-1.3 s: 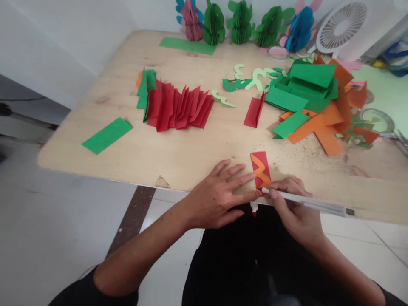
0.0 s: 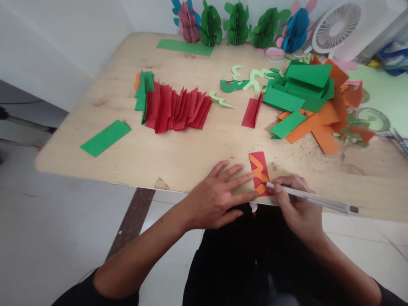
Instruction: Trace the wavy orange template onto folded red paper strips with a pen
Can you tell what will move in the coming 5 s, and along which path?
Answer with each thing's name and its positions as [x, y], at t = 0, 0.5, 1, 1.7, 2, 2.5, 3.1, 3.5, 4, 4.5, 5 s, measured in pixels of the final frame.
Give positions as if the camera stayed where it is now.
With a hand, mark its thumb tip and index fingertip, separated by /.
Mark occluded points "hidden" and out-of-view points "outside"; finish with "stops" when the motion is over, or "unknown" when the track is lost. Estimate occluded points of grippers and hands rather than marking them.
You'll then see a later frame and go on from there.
white pen: [311, 197] [320, 203] [335, 221] [331, 221] [324, 217] [327, 213] [331, 204] [328, 206] [331, 211] [325, 204] [327, 207]
wavy orange paper template: [259, 174] [260, 175] [260, 176] [260, 176] [261, 176] [284, 192] [299, 171] [297, 171] stops
folded red paper strip: [260, 173] [262, 173] [262, 175] [262, 176] [262, 176] [267, 179] [262, 176] [259, 175] [228, 129] [214, 108] hidden
left hand: [242, 212]/[256, 198] [242, 213]/[255, 198] [255, 179]/[254, 173] [253, 176]/[255, 168] [252, 167]/[259, 165] [254, 171]/[255, 174] [256, 156]/[256, 151] [255, 158]/[255, 157] [219, 113]/[222, 115] [220, 124]/[225, 113] [247, 116]/[243, 118]
right hand: [275, 185]/[273, 188] [281, 187]/[276, 180] [303, 197]/[296, 188] [306, 198]/[300, 188] [305, 198]/[295, 188] [308, 195]/[297, 185] [309, 180]/[305, 171] [307, 181]/[303, 173] [310, 186]/[303, 175] [304, 185]/[300, 176] [307, 185]/[301, 178]

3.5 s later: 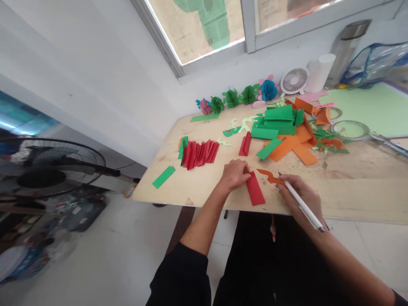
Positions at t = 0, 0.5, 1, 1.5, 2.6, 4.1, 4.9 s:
white pen: [302, 204] [302, 207] [299, 202] [299, 204] [302, 208] [314, 208] [303, 205]
folded red paper strip: [254, 189] [223, 158] [217, 147] hidden hidden hidden hidden
folded red paper strip: [245, 144] [245, 144] [245, 144] [245, 144] hidden [255, 181] [259, 188]
left hand: [248, 175]/[248, 175] [216, 150]/[217, 151] [221, 157]/[224, 149] [238, 148]/[236, 149] unknown

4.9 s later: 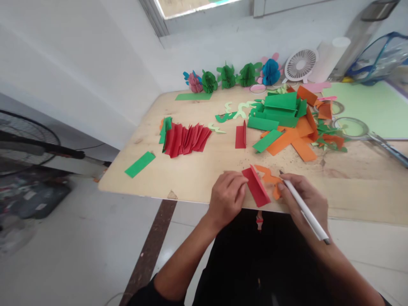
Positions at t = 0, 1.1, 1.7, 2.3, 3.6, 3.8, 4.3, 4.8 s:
white pen: [305, 208] [319, 212] [293, 205] [269, 197] [263, 202] [264, 201] [265, 204] [264, 207]
wavy orange paper template: [270, 178] [277, 178] [258, 177] [248, 176] stops
folded red paper strip: [256, 186] [247, 183] [249, 180] stops
left hand: [244, 185]/[251, 183] [241, 184]/[243, 178] [244, 189]/[248, 185] stops
right hand: [279, 185]/[279, 180] [288, 185]/[290, 178] [267, 182]/[269, 178] [256, 180]/[256, 176] [260, 188]/[248, 180] [261, 189]/[251, 180] [263, 190]/[253, 182] [263, 191]/[253, 183]

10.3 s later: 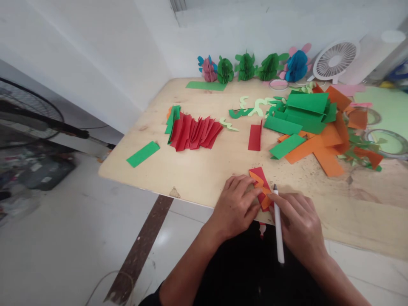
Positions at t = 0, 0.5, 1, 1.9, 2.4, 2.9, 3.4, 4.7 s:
left hand: [258, 204]/[263, 193] [258, 204]/[263, 193] [257, 204]/[263, 193] [257, 204]/[262, 192] [258, 204]/[261, 188] [257, 205]/[259, 185] stops

